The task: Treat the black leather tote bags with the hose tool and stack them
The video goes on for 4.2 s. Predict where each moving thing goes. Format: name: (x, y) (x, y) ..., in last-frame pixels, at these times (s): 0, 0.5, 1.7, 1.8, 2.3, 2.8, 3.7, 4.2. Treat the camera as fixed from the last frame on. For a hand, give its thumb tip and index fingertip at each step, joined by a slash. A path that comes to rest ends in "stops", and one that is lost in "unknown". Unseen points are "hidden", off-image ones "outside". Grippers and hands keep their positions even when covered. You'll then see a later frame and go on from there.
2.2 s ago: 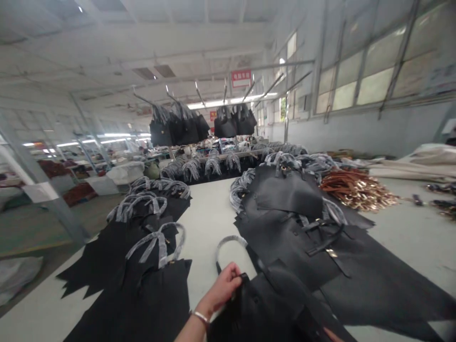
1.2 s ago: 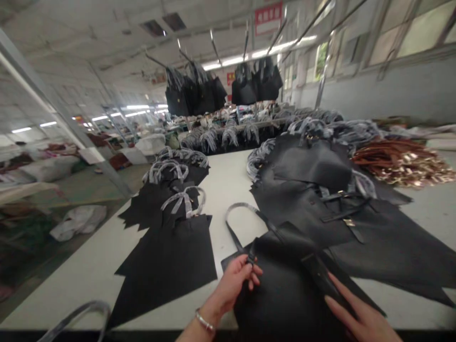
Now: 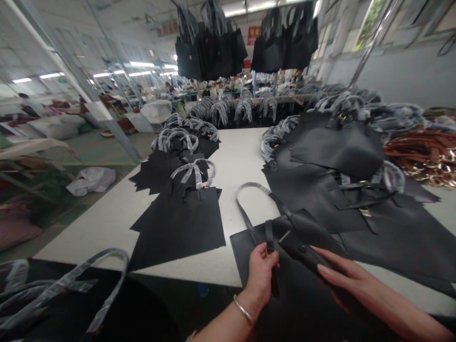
black hose tool with flat nozzle: (310, 259) (308, 247) (334, 269) (337, 270) (349, 277) (375, 277) (326, 261) (301, 245)
black leather tote bag: (296, 290) (293, 287) (296, 283) (297, 285) (282, 277) (291, 283) (283, 284) (283, 284)
left hand: (282, 252)/(279, 247) (282, 255)/(280, 247) (248, 242)/(239, 233) (248, 241)/(238, 235) (239, 217)/(240, 212) (290, 215)/(289, 215) (286, 277)/(284, 258) (284, 279)/(281, 262)
right hand: (313, 264)/(305, 247) (308, 253)/(302, 240) (340, 278)/(334, 261) (344, 281)/(338, 263) (355, 287)/(347, 267) (385, 287)/(373, 269) (318, 251)/(319, 262) (298, 241)/(295, 236)

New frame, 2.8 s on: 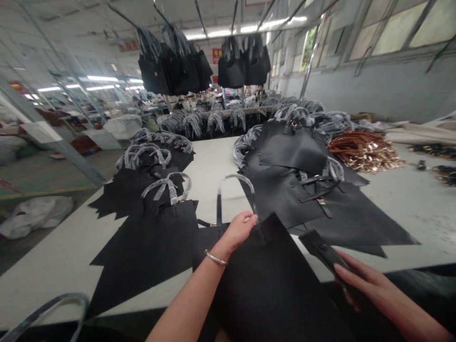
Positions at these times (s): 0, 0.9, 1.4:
black hose tool with flat nozzle: (328, 256) (292, 252) (272, 242)
left hand: (258, 216)/(258, 217) (262, 277)/(260, 258) (262, 279)/(258, 263)
right hand: (333, 263)/(328, 250) (285, 245)/(288, 254) (269, 238)/(268, 235)

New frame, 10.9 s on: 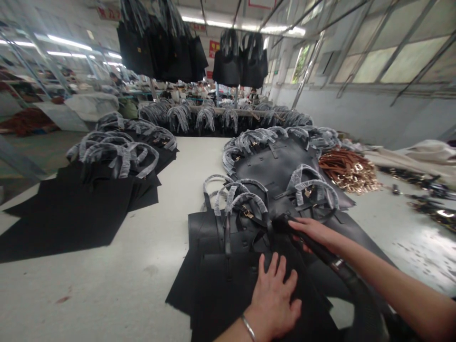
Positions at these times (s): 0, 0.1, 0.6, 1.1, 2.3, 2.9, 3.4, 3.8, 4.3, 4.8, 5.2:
black hose tool with flat nozzle: (296, 231) (305, 242) (317, 250) (307, 275) (258, 276) (250, 249) (243, 235) (236, 276) (226, 274) (222, 260) (253, 286)
left hand: (300, 301)/(298, 271) (300, 301)/(299, 271) (308, 290)/(298, 275) (292, 320)/(286, 293) (294, 320)/(288, 321) (292, 319)/(286, 321) (290, 322)/(285, 321) (294, 319)/(289, 305) (291, 321)/(287, 322) (297, 315)/(295, 315) (208, 276)/(211, 277)
right hand: (288, 222)/(288, 226) (295, 230)/(296, 236) (307, 244)/(302, 235) (298, 265)/(292, 257) (249, 263)/(252, 272) (240, 236)/(242, 244) (235, 226)/(236, 224) (224, 275)/(225, 273) (212, 270)/(220, 277) (213, 259)/(213, 247) (242, 288)/(240, 267)

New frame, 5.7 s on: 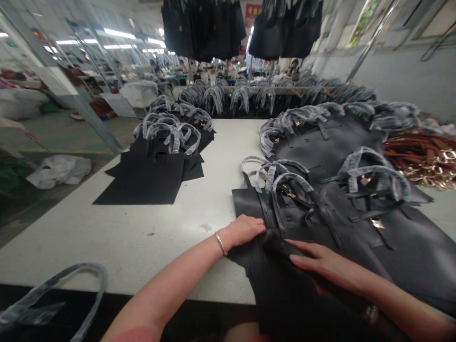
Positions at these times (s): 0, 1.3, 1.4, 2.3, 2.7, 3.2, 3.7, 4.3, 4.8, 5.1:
black hose tool with flat nozzle: (294, 255) (290, 242) (288, 243) (280, 228) (286, 227) (291, 226) (289, 236) (286, 240) (274, 227) (270, 225)
left hand: (260, 231)/(259, 234) (264, 237)/(264, 237) (265, 238)/(263, 239) (264, 237)/(261, 236) (262, 236)/(260, 233) (259, 236)/(258, 231) (254, 228)/(256, 231) (237, 212)/(241, 216) (254, 234)/(252, 238) (246, 221)/(250, 214)
right hand: (288, 256)/(281, 242) (283, 240)/(276, 227) (282, 238)/(275, 227) (279, 227)/(274, 217) (283, 226)/(279, 215) (284, 221)/(280, 212) (286, 235)/(281, 224) (282, 241)/(277, 230) (266, 220)/(265, 213) (265, 221)/(265, 215)

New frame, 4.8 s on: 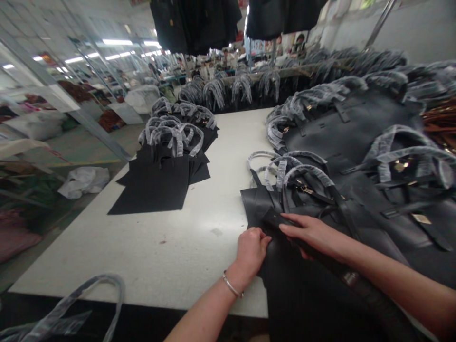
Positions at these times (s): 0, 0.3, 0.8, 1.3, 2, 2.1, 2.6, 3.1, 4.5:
black hose tool with flat nozzle: (291, 231) (286, 229) (283, 226) (293, 225) (281, 213) (288, 214) (283, 226) (277, 222) (306, 231)
left hand: (268, 238)/(266, 242) (258, 224)/(262, 216) (251, 206)/(252, 211) (260, 224)/(258, 224) (264, 230)/(258, 222) (262, 228)/(256, 220) (264, 228)/(260, 219) (264, 229)/(259, 221) (259, 227)/(253, 219)
right hand: (281, 224)/(279, 215) (281, 225)/(279, 216) (281, 229)/(279, 219) (287, 226)/(283, 214) (276, 212)/(274, 203) (281, 212)/(278, 203) (272, 220)/(268, 212) (270, 219)/(265, 212) (294, 230)/(288, 212)

